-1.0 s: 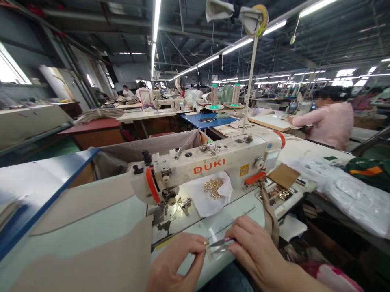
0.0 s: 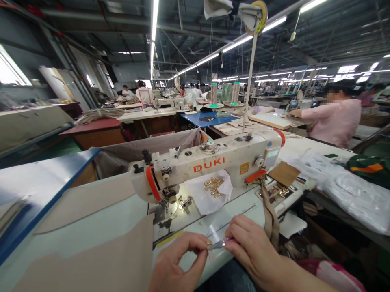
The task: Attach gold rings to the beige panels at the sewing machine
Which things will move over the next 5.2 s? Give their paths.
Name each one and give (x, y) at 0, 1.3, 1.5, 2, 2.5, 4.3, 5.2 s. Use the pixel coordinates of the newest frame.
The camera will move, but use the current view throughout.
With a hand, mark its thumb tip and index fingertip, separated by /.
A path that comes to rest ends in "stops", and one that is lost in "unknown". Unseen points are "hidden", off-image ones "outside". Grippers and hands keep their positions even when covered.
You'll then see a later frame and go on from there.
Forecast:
pink-handled thread snips: (221, 243) (266, 195) (284, 188) (283, 199) stops
gold ring with beige loop: (209, 245) (206, 248) (194, 242) (184, 246) (148, 275) (132, 290) (138, 288)
left hand: (203, 247)/(208, 253) (201, 252)/(206, 248) (196, 242)/(194, 238) (184, 247)/(177, 246) (150, 278)/(145, 278) outside/(138, 286) outside/(144, 284)
right hand: (227, 245)/(228, 249) (271, 201)/(263, 209) (282, 194)/(284, 201) (231, 226)/(226, 222) (153, 272)/(153, 274) outside (138, 290)/outside

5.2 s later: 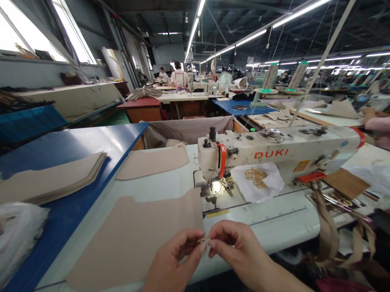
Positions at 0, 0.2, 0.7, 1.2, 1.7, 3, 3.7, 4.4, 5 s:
gold ring with beige loop: (205, 242) (205, 240) (207, 235) (205, 216) (198, 203) hidden hidden hidden hidden
left hand: (205, 246)/(206, 240) (205, 244)/(207, 248) (206, 237)/(209, 241) (192, 205)/(194, 191) (196, 211)/(199, 200) (202, 205)/(205, 208) stops
right hand: (207, 244)/(208, 251) (207, 241)/(207, 247) (214, 236)/(209, 243) (212, 218)/(212, 221) (205, 207)/(202, 206) (205, 228)/(208, 227) (205, 227)/(204, 228) (205, 226)/(205, 229) (205, 218)/(204, 219)

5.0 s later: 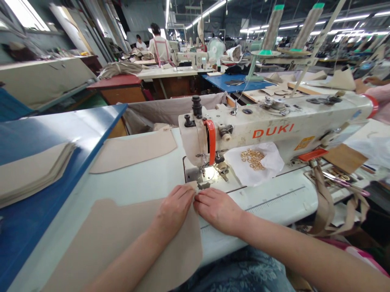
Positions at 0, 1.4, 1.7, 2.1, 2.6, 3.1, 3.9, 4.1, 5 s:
beige fabric panel: (129, 239) (136, 240) (149, 217) (150, 208) (151, 212) (149, 219) (147, 223) stops
left hand: (194, 196)/(196, 199) (195, 195)/(200, 192) (204, 183)/(208, 182) (204, 179)/(207, 177) (204, 179)/(207, 177) (200, 182)/(205, 178) (198, 183)/(205, 178) (198, 181)/(204, 176) (197, 184)/(203, 180)
right hand: (196, 208)/(196, 208) (197, 204)/(197, 202) (205, 192)/(206, 190) (204, 184)/(206, 187) (204, 184)/(205, 186) (206, 189)/(206, 187) (206, 188)/(206, 187) (206, 188)/(205, 186) (206, 194)/(204, 191)

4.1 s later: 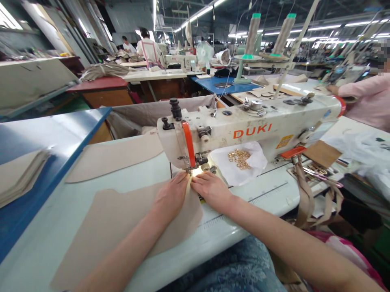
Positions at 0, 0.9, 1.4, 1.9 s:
beige fabric panel: (129, 230) (129, 231) (91, 280) (44, 158)
left hand: (185, 185)/(192, 180) (185, 188)/(191, 184) (156, 286)/(160, 245) (65, 162)/(84, 146)
right hand: (193, 191)/(193, 189) (193, 197)/(192, 195) (184, 218)/(176, 216) (185, 215)/(175, 213)

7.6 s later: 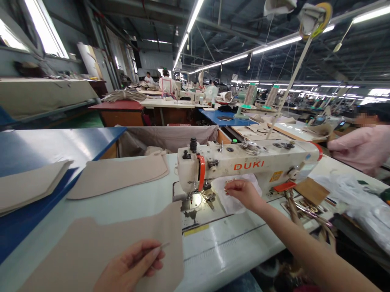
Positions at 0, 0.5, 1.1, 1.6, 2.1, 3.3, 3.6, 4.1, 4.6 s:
small beige fabric strip: (165, 246) (178, 243) (176, 246) (176, 247) (173, 263) (166, 279) (163, 276) (165, 273) (174, 256)
gold ring: (226, 191) (207, 225) (186, 244) (181, 248) (175, 261) (171, 269) (171, 269) (169, 272) (177, 260)
left hand: (166, 248)/(163, 250) (175, 246)/(179, 245) (171, 252)/(177, 251) (172, 252)/(176, 253) (175, 262)/(171, 264) (174, 270)/(177, 261) (175, 269)/(171, 271) (161, 279)/(165, 284) (168, 264)/(169, 259)
right hand: (226, 190)/(223, 191) (211, 225)/(208, 226) (187, 255)/(188, 244) (181, 251)/(178, 248) (173, 266)/(178, 258) (169, 274)/(179, 264) (168, 274)/(180, 265) (173, 285)/(170, 286) (180, 263)/(179, 268)

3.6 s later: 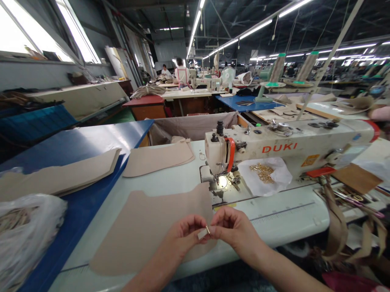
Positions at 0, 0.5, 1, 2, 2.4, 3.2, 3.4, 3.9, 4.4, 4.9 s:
beige fabric panel: (150, 225) (150, 225) (150, 225) (150, 225) (150, 225) (158, 234) (159, 232) (162, 229) (162, 226) (164, 224)
small beige fabric strip: (202, 234) (203, 232) (209, 221) (211, 221) (217, 208) (209, 193) (209, 191) stops
gold ring: (208, 230) (206, 232) (212, 225) (213, 223) (212, 210) hidden hidden hidden hidden hidden
left hand: (212, 230)/(208, 232) (200, 236)/(204, 240) (205, 226)/(205, 223) (208, 224)/(208, 224) (201, 204)/(202, 197) (207, 197)/(210, 200) (208, 196)/(211, 201) stops
right hand: (207, 232)/(214, 228) (211, 242)/(209, 242) (214, 227)/(214, 231) (216, 223)/(214, 229) (220, 213)/(220, 214) (212, 198)/(212, 199) (212, 196)/(212, 199) (224, 224)/(221, 222) (213, 218)/(213, 220) (213, 218)/(213, 219)

